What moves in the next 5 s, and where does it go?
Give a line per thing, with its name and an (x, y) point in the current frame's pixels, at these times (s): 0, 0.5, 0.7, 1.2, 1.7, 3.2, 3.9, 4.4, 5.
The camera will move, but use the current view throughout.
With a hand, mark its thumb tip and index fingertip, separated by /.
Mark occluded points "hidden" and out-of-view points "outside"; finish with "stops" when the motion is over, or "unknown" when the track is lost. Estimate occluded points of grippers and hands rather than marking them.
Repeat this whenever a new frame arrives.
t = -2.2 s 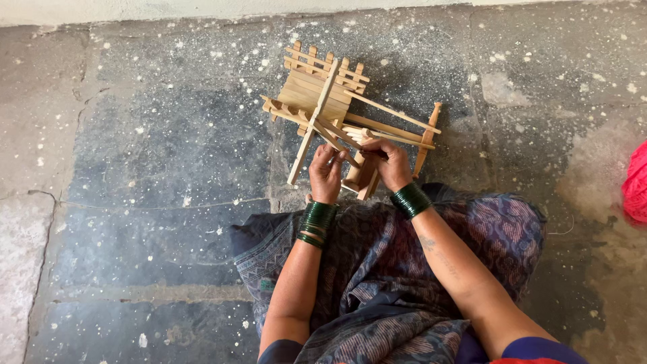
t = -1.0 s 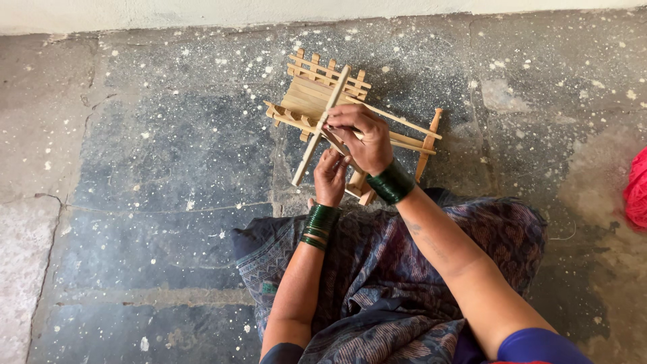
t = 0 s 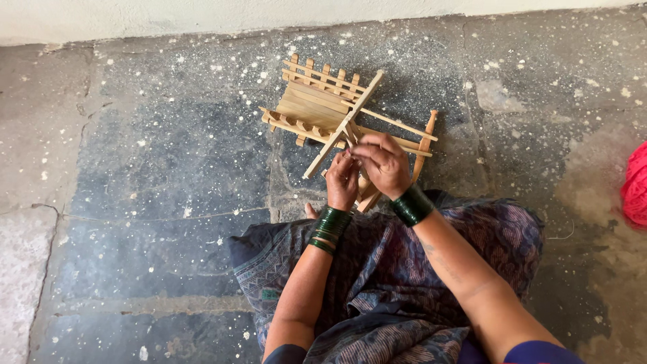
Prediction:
small wooden toy cart with dowel rails: (364, 182) (365, 182) (369, 184) (377, 184) (390, 181) (364, 196) (364, 180) (360, 176) (368, 162)
large wooden toy cart with picket sides: (312, 107) (312, 107) (312, 107) (312, 107) (312, 107) (312, 107) (311, 108) (313, 109) (326, 97)
left hand: (356, 163)/(360, 155) (357, 166)/(359, 153) (362, 165)/(362, 153) (369, 165)/(369, 152) (382, 181)/(383, 165) (337, 275)/(322, 232) (322, 216)/(329, 199) (294, 197)/(297, 185) (289, 158)/(290, 159)
right hand: (353, 150)/(354, 151) (358, 154)/(356, 151) (357, 140)/(358, 136) (367, 139)/(372, 137) (404, 146)/(402, 142) (407, 142)/(406, 141) (414, 143)/(428, 153) (425, 125)/(433, 137) (439, 126)/(445, 135)

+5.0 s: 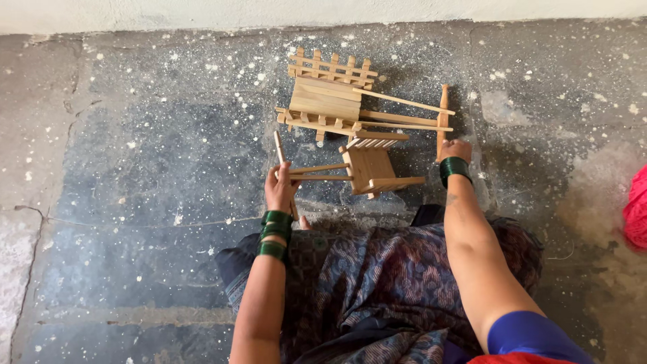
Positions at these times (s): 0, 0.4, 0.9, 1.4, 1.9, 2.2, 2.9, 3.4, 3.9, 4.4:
small piece of sandpaper: hidden hidden (388, 139) (390, 125) (392, 123) (391, 127) (370, 119) (384, 126) (365, 132) (382, 132)
left hand: (286, 162)/(287, 163) (297, 161)/(296, 156) (285, 160)/(282, 151) (288, 162)/(284, 148) (289, 164)/(285, 150) (289, 165)/(284, 150) (292, 166)/(286, 150) (294, 166)/(285, 149) (298, 167)/(288, 149) (301, 167)/(293, 150)
right hand: (440, 133)/(446, 142) (379, 182)/(387, 170) (387, 141)/(383, 131) (385, 123)/(383, 112) (394, 124)/(386, 116) (394, 127)/(386, 118) (368, 116)/(369, 115) (381, 124)/(383, 122) (362, 132)/(364, 124) (378, 128)/(381, 127)

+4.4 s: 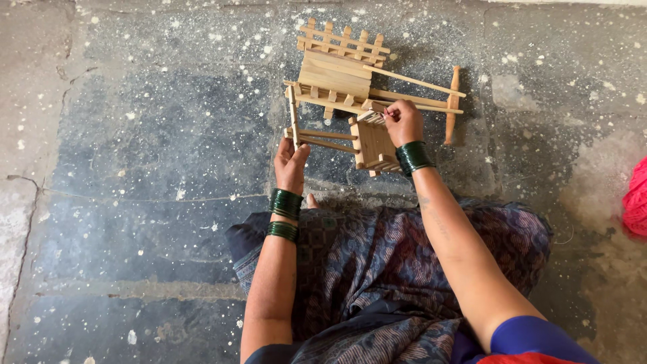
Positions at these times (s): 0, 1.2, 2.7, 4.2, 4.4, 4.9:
small piece of sandpaper: (387, 114) (402, 116) hidden hidden hidden hidden
right hand: (384, 110)/(387, 109) (398, 112)/(398, 108) (396, 112)/(390, 105) (417, 115)/(409, 110) (401, 114)/(393, 109) (405, 111)/(395, 109)

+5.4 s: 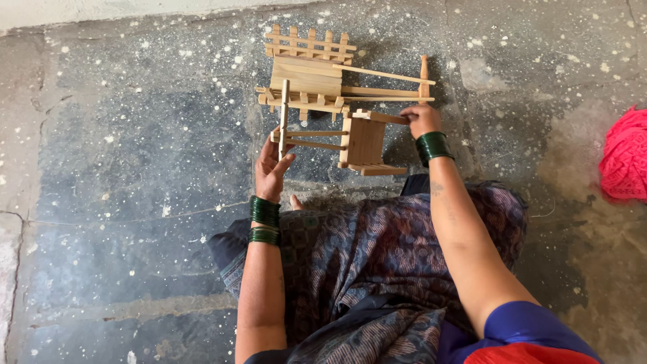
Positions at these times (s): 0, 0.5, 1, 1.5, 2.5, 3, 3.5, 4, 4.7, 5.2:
small wooden toy cart with dowel rails: (361, 142) (357, 151) (355, 157) (354, 157) (351, 157) stops
small piece of sandpaper: hidden (411, 143) hidden hidden hidden hidden hidden (384, 144) (387, 141) (391, 142)
left hand: (291, 158)/(278, 128) (278, 144)/(267, 132) (273, 140)/(267, 130) (274, 140)/(269, 131) (269, 144)/(266, 137) (267, 144)/(263, 137) (265, 144)/(262, 138) (260, 143)/(257, 137) stops
right hand: (409, 112)/(399, 112) (413, 141)/(405, 137) (372, 149)/(369, 150) (375, 151)/(371, 152) (371, 139)/(367, 140) (368, 135)/(363, 135) (381, 140)/(378, 141) (387, 145)/(383, 144) (388, 140)/(385, 139) (392, 142)/(388, 140)

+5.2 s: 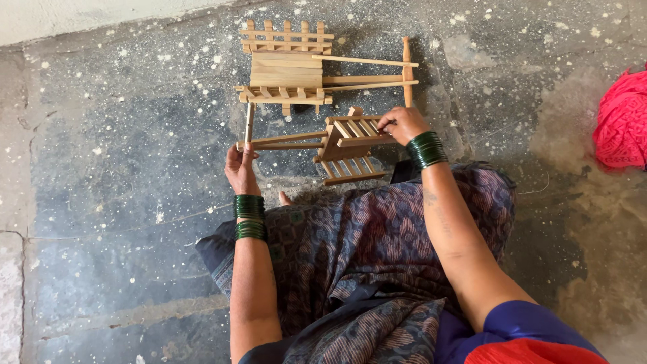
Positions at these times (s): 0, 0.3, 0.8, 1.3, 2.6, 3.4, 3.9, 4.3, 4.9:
small piece of sandpaper: (382, 128) (383, 118) (386, 120) (389, 127) (342, 125) (348, 121) (345, 119) hidden hidden
left hand: (248, 143)/(246, 140) (250, 145)/(246, 139) (250, 144)/(246, 138) (252, 144)/(248, 137) (257, 145)/(254, 139) (260, 143)/(257, 136) (261, 142)/(257, 135) (268, 146)/(265, 140) (271, 147)/(268, 141)
right hand: (383, 128)/(380, 127) (383, 117)/(380, 117) (387, 119)/(383, 118) (391, 125)/(387, 123) (346, 119)/(342, 122) (349, 117)/(345, 119) (341, 124)/(342, 120) (344, 121)/(341, 119) (340, 119)/(343, 121)

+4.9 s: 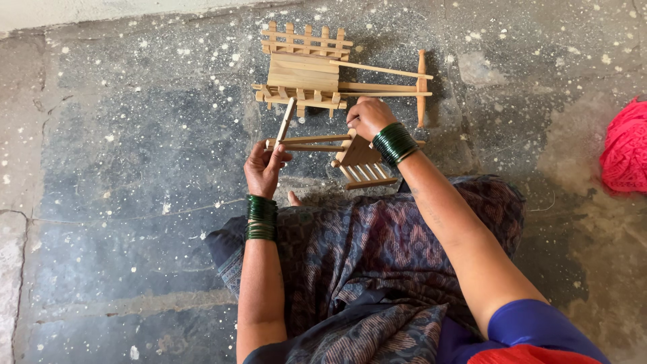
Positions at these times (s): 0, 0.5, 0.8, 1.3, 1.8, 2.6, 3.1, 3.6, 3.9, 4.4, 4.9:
small wooden toy cart with dowel rails: (358, 152) (359, 142) (355, 144) (358, 138) (358, 139) (357, 137) (356, 138) (348, 139) stops
small piece of sandpaper: hidden hidden hidden hidden (370, 107) (384, 107) (384, 120) (383, 133) (371, 142) (379, 149) (364, 148)
left hand: (281, 147)/(277, 141) (274, 146)/(267, 131) (272, 148)/(264, 131) (288, 150)/(277, 132) (291, 152)/(280, 131) (291, 153)/(279, 133) (291, 152)/(279, 132) (285, 149)/(277, 140) (267, 146)/(267, 140) stops
right hand: (350, 125)/(353, 127) (370, 105)/(367, 103) (355, 124)/(352, 121) (363, 110)/(362, 111) (366, 109)/(364, 98) (384, 107)/(384, 94) (390, 115)/(392, 110) (380, 134)/(384, 130) (369, 142)/(372, 138) (379, 148)/(377, 144) (365, 148)/(364, 147)

